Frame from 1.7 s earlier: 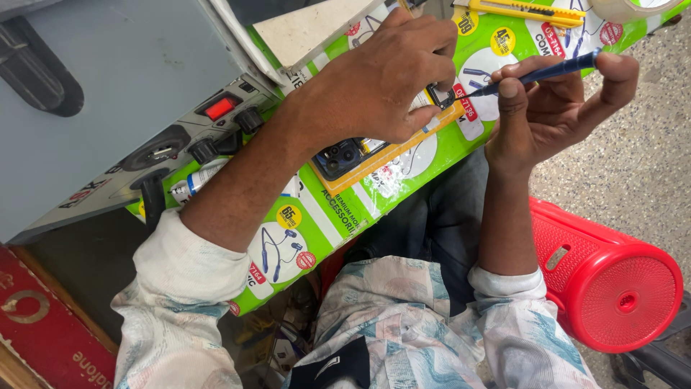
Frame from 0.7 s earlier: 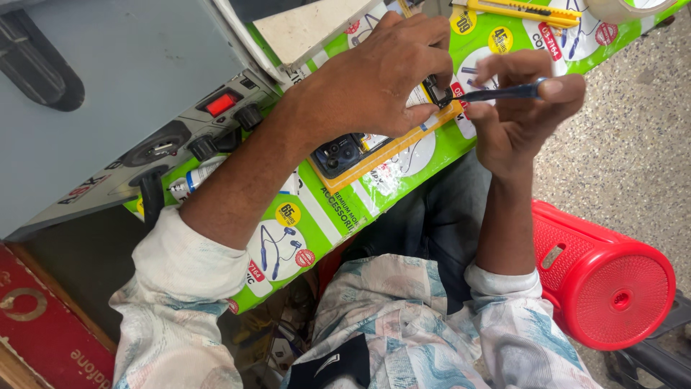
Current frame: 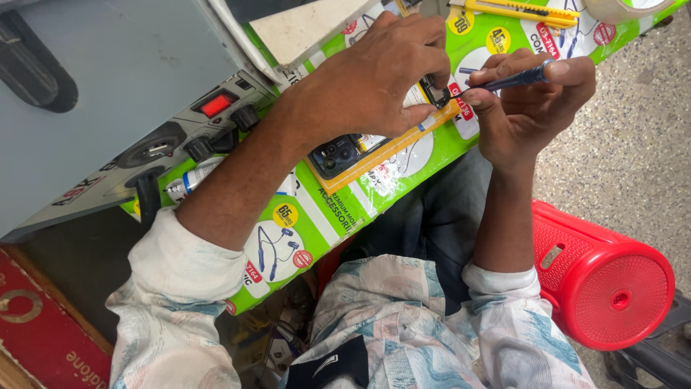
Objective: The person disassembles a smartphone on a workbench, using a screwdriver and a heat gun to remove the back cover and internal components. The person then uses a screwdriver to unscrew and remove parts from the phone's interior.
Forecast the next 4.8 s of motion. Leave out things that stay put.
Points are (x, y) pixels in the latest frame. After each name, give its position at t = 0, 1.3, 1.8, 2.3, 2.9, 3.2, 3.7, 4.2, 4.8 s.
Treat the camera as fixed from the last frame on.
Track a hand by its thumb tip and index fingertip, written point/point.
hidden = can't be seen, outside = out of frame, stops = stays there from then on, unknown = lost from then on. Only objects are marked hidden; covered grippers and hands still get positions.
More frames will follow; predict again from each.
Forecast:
slim blue screwdriver: (511, 81) (548, 60) (526, 67) (507, 97) (514, 91) (508, 88) (532, 32) (562, 12) (506, 32)
right hand: (467, 87)/(549, 61) (518, 63)/(657, 13) (487, 81)/(583, 46) (473, 94)/(554, 87) (476, 91)/(550, 81) (471, 92)/(548, 73) (520, 57)/(582, 19) (552, 40)/(530, 28) (480, 49)/(481, 35)

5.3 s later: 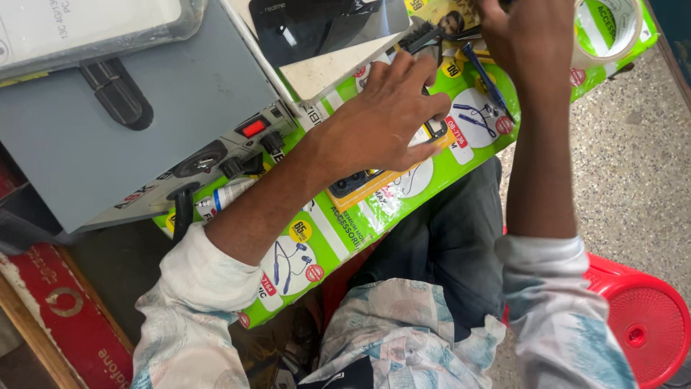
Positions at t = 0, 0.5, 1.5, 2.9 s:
opened black smartphone: (384, 162) (397, 158) stops
blue cylindrical power tool with yellow button panel: hidden (578, 48) (458, 225) (449, 216)
left hand: (431, 156)/(441, 112) (427, 151)/(441, 69) (432, 190)/(495, 116) (428, 185)/(461, 121)

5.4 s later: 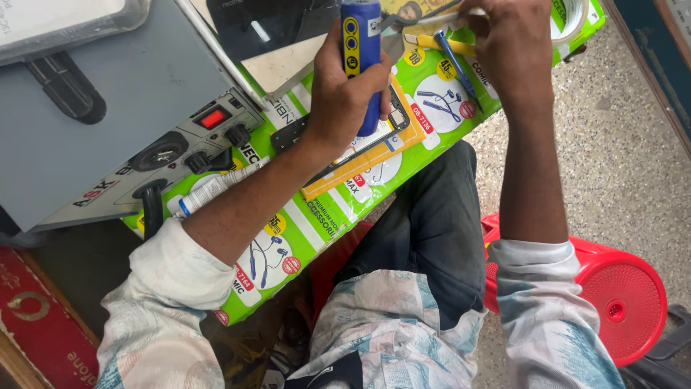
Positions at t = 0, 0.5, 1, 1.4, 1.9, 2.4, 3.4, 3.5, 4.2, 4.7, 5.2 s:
blue cylindrical power tool with yellow button panel: (362, 59) (378, 61) (402, 93) (408, 102) (409, 106) (426, 119) (435, 121) (426, 109) (354, 62) (355, 54) (372, 69)
metal tweezers: hidden (515, 17) (454, 91) (458, 100) (451, 104) (457, 109) hidden hidden (488, 19) (430, 69) (421, 96)
left hand: (387, 69)/(376, 53) (400, 80)/(382, 34) (416, 107)/(409, 66) (413, 118)/(413, 67) (411, 123)/(414, 76) (439, 139)/(424, 83) (459, 142)/(426, 88) (452, 124)/(423, 76) (366, 40)/(363, 41) (412, 71)/(369, 33) (405, 86)/(384, 42)

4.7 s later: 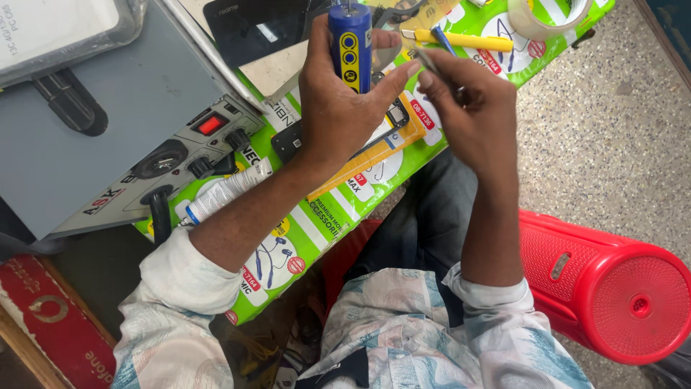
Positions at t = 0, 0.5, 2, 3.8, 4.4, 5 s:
slim blue screwdriver: (444, 41) (444, 41) (443, 55) (547, 73) (458, 88) (446, 90)
opened black smartphone: (345, 135) (345, 135) (345, 135) (345, 135) (347, 142) (332, 119)
blue cylindrical power tool with yellow button panel: (352, 54) (370, 67) (361, 59) hidden (395, 52) (395, 52)
metal tweezers: (430, 65) (421, 92) (499, 22) (499, 22) hidden hidden
left hand: (411, 68)/(365, 32) (404, 83)/(380, 40) (401, 52)/(380, 37) unknown
right hand: (421, 72)/(425, 46) (418, 105)/(419, 83) (449, 80)/(456, 55) (520, 52)/(623, 36) (434, 97)/(518, 72) (451, 110)/(533, 85)

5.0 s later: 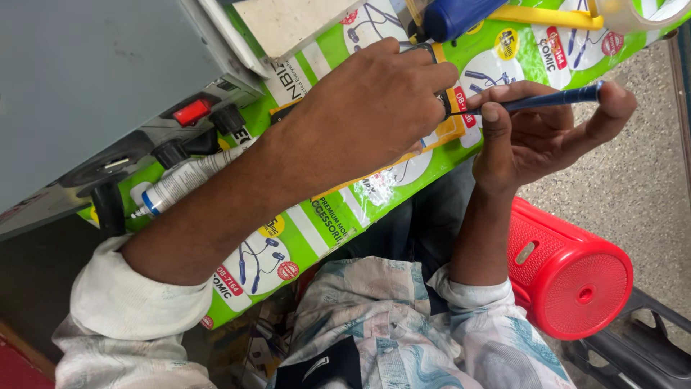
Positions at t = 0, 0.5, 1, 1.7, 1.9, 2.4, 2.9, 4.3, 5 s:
slim blue screwdriver: (534, 102) (514, 128) (496, 132) (508, 120) (512, 113) (511, 112) (522, 109) (540, 91) (494, 122)
left hand: (413, 138)/(407, 119) (413, 127)/(401, 120) (414, 153)/(402, 121) (411, 156)/(408, 121) (414, 152)/(411, 118) (413, 149)/(408, 117) (414, 151)/(411, 116) (413, 152)/(416, 117) (413, 153)/(424, 118)
right hand: (490, 101)/(604, 93) (468, 127)/(556, 133) (457, 137)/(528, 132) (467, 121)/(548, 118) (476, 121)/(548, 119) (477, 121)/(552, 116) (481, 114)/(580, 106) (492, 99)/(617, 88) (469, 122)/(526, 120)

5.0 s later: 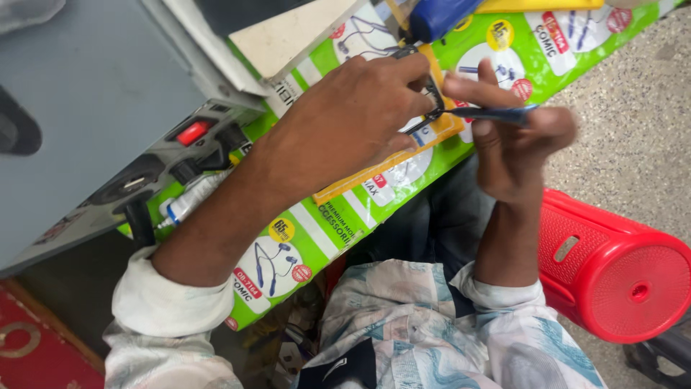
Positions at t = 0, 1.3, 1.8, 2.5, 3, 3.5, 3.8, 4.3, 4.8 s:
slim blue screwdriver: (491, 113) (455, 62) (441, 41) (436, 39) (458, 35) outside (520, 51) (439, 71) (441, 55)
left hand: (414, 152)/(421, 116) (406, 147)/(416, 95) (406, 147)/(422, 89) (406, 145)/(421, 88) (412, 145)/(418, 90) (411, 149)/(419, 92) (406, 151)/(417, 95) (405, 144)/(397, 51) (404, 140)/(407, 26)
right hand: (468, 116)/(520, 108) (433, 120)/(436, 104) (435, 102)/(450, 102) (432, 116)/(444, 108) (433, 117)/(450, 101) (502, 61)/(531, 56) (467, 123)/(480, 105) (433, 139)/(439, 124) (429, 130)/(448, 113)

